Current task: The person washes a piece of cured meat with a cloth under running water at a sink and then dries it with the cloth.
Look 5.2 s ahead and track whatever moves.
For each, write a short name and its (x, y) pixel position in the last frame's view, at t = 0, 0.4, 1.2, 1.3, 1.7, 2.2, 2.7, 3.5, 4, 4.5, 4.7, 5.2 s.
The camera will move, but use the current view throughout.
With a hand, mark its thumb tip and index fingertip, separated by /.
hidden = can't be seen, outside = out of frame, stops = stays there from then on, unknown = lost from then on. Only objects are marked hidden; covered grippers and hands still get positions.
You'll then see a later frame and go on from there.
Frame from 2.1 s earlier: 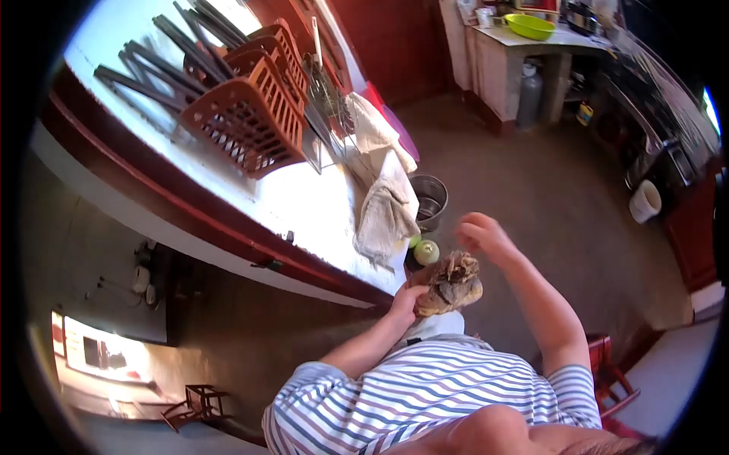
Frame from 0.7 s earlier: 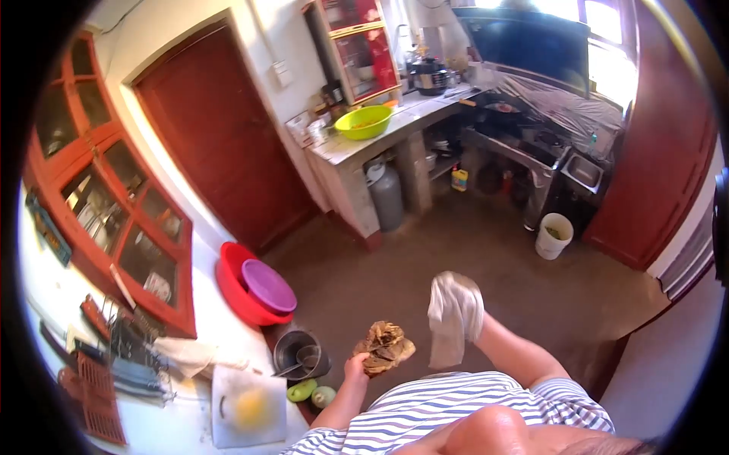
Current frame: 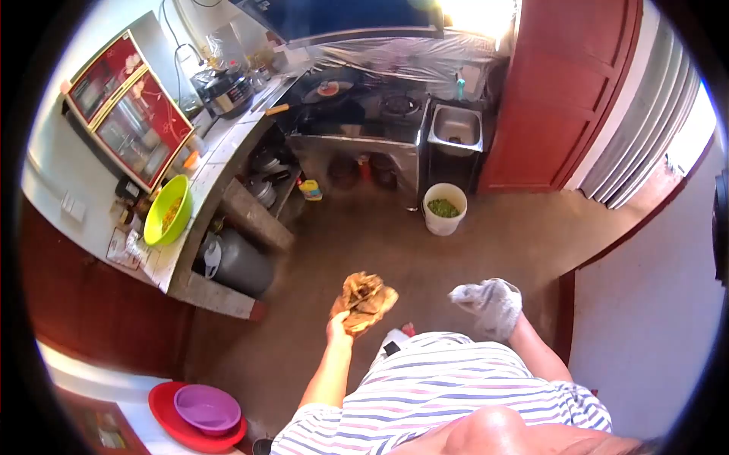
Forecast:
piece of brown cured meat: (363, 303) (428, 170) (439, 112) (439, 108) (451, 113) (453, 116) (457, 121) (460, 127) stops
off-white dishcloth: (490, 306) (513, 200) (478, 92) (475, 93) (460, 81) (461, 80) (480, 97) (471, 137) (471, 118) (471, 98) (465, 84) hidden
left hand: (345, 310)/(347, 302) (409, 171)/(415, 176) (433, 111)/(430, 112) (435, 108)/(431, 108) (446, 118)/(441, 115) (455, 120)/(450, 117) (456, 125)/(451, 121) (457, 131)/(455, 124) stops
right hand: (474, 306)/(473, 299) (502, 197)/(505, 197) (475, 95)/(474, 93) (471, 94)/(471, 94) (459, 84)/(463, 84) (463, 84)/(463, 80) (486, 92)/(484, 93) (464, 127)/(465, 129) (463, 133)/(464, 133) (470, 95)/(472, 98) (460, 87)/(464, 84) (461, 88)/(463, 84)

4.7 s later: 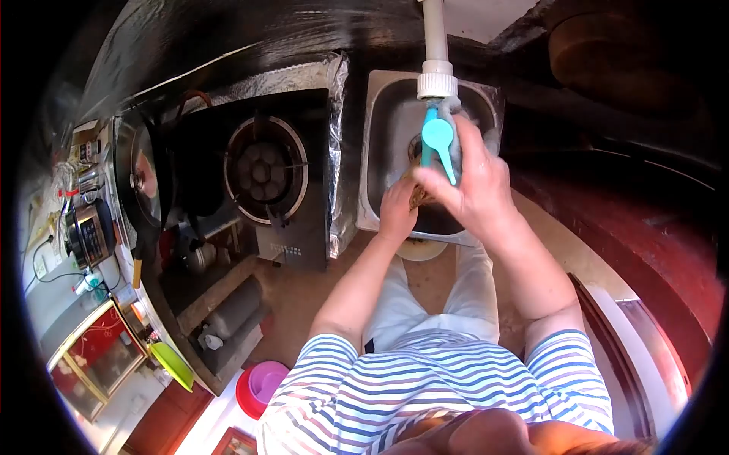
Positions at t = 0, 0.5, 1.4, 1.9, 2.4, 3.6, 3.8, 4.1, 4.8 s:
piece of brown cured meat: (419, 193) (423, 178) (447, 170) (439, 166) (419, 168) (415, 158) (417, 166) (407, 163) (413, 145)
off-white dishcloth: (454, 127) hidden hidden (437, 124) (454, 134) (442, 161) (431, 154) (441, 158) (440, 175)
left hand: (412, 202)/(414, 181) (417, 190)/(417, 170) (425, 202)/(428, 183) (418, 195)/(419, 177) (421, 181)/(413, 167) (405, 185)/(394, 174) (402, 186)/(394, 175) (393, 191)/(393, 184) (387, 187)/(387, 181)
right hand: (426, 171)/(455, 119) (431, 160)/(445, 116) (453, 133)/(455, 136) (444, 129)/(445, 130) (421, 163)/(428, 157) (423, 173)/(427, 166) (434, 160)/(440, 151) (422, 169)/(423, 166) (415, 191)/(416, 180)

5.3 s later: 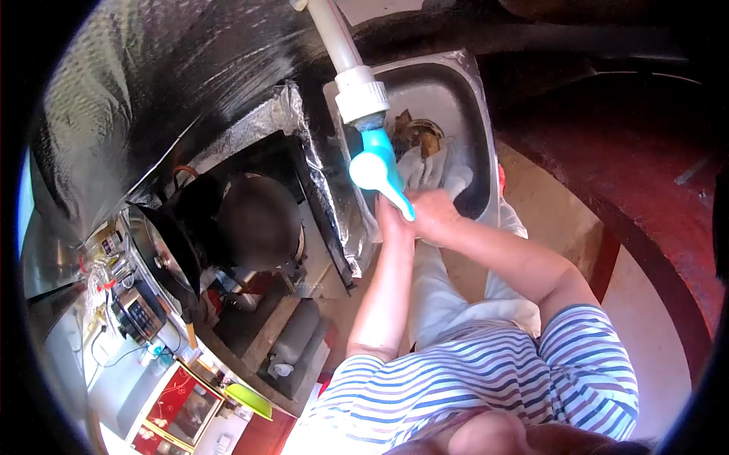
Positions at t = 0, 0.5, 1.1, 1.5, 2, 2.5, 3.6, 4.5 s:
piece of brown cured meat: (410, 139) (410, 186) (407, 167) (406, 156) (403, 158) (404, 154) (416, 163) (412, 169)
off-white dishcloth: (431, 171) (428, 161) (439, 148) (410, 109) (437, 118) (456, 142) (449, 137) (432, 117)
left hand: (385, 186)/(390, 180) (388, 176)/(402, 170) (379, 164)/(388, 162) (397, 178)/(384, 162) (390, 177)/(383, 172) (404, 181)/(384, 168) (427, 187)/(407, 169) (421, 193)/(398, 176)
right hand: (408, 205)/(407, 200) (431, 188)/(428, 175) (377, 127)/(387, 129) (411, 91)/(408, 87) (423, 135)/(431, 129) (416, 146)/(414, 137) (422, 154)/(423, 145) (415, 138)/(416, 129)

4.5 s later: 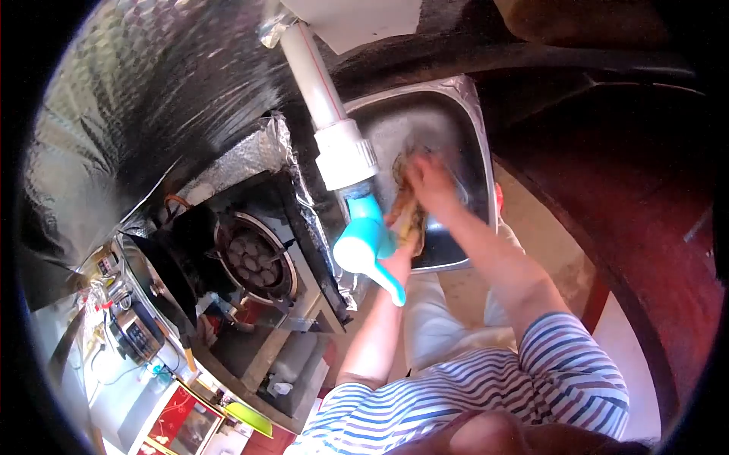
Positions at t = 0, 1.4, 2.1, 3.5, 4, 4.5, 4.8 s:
piece of brown cured meat: (407, 207) (404, 193) (425, 172) (414, 177) (405, 175) (410, 176) (415, 178)
off-white dishcloth: (427, 159) (440, 221) stops
left hand: (416, 232)/(392, 214) (377, 226)/(386, 212) (378, 208)/(394, 195) (400, 201)/(390, 189) (389, 195)/(385, 181) (391, 197)/(389, 187) (402, 199)/(398, 193)
right hand: (410, 173)/(411, 162) (417, 166)/(434, 162) (449, 197)/(449, 178) (439, 221)/(435, 209) (436, 230)/(435, 218) (446, 291)/(438, 283) (432, 216)/(434, 201)

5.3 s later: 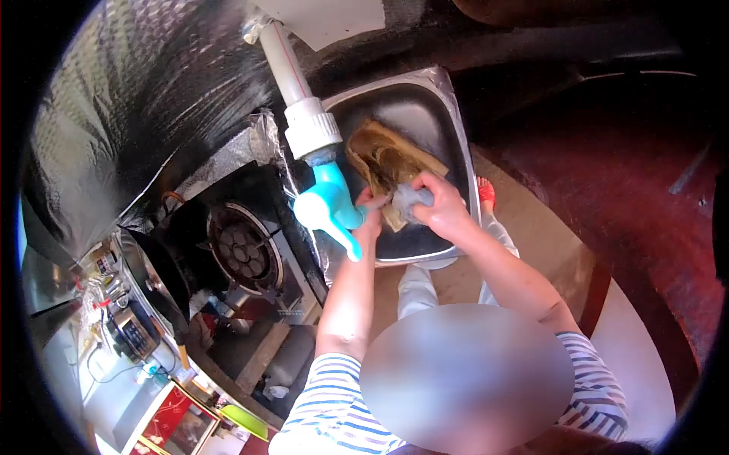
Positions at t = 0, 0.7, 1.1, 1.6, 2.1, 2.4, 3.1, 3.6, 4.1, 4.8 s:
piece of brown cured meat: (393, 165) (406, 161) (388, 162) (390, 147) (395, 145) (385, 145) (399, 168) (389, 184) (390, 205) (392, 203)
off-white dishcloth: (410, 201) (394, 193) (393, 175) (395, 184) (400, 196) (390, 177) (401, 207) (409, 207) (401, 151) (393, 145)
left hand: (387, 191)/(385, 177) (392, 196)/(386, 186) (397, 188)/(385, 176) (387, 180)/(381, 169) (378, 174)/(373, 163) (380, 181)/(374, 172) (392, 155)/(379, 127) (379, 222)/(362, 200) (386, 236)/(368, 217) (387, 242)/(365, 224)
right hand: (413, 208)/(418, 190) (415, 202)/(411, 189) (407, 163)/(401, 144) (414, 179)/(406, 160) (427, 189)/(423, 172) (407, 164)/(404, 147) (427, 229)/(432, 221) (422, 221)/(423, 203) (399, 157)/(401, 150) (402, 152)/(405, 151)

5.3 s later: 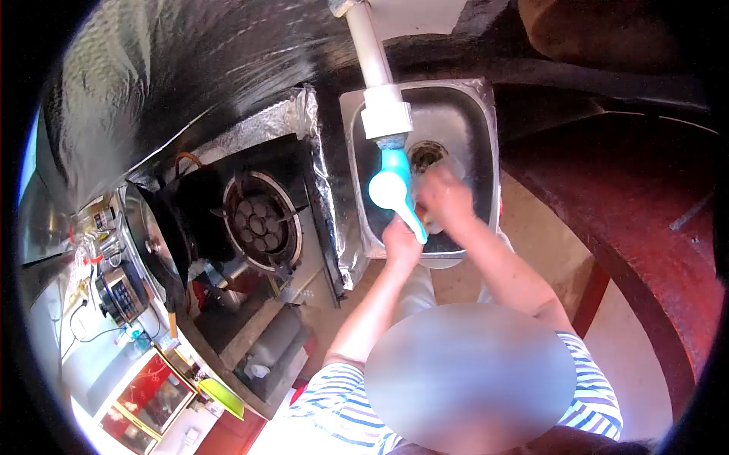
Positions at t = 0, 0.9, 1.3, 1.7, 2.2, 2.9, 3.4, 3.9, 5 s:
piece of brown cured meat: (419, 212) (407, 209) (416, 216) (412, 226) (424, 201) (444, 209) (445, 202) (441, 199) (435, 190)
off-white dishcloth: (439, 176) (462, 196) (451, 218) (448, 185) (443, 139) stops
left hand: (424, 223)/(412, 204) (433, 244)/(443, 227) (398, 241)/(405, 218) (409, 198)/(395, 179) (403, 195)/(400, 190) (425, 219)/(422, 186) (415, 205)/(419, 183) (403, 188)/(410, 176) (415, 177)/(408, 172)
right hand: (427, 193)/(428, 187) (423, 210)/(426, 203) (439, 180)/(441, 175) (445, 179)/(442, 176) (445, 202)/(451, 198) (449, 204)/(446, 185) (452, 188)/(448, 175) (449, 180)/(450, 174) (447, 173)/(452, 164)

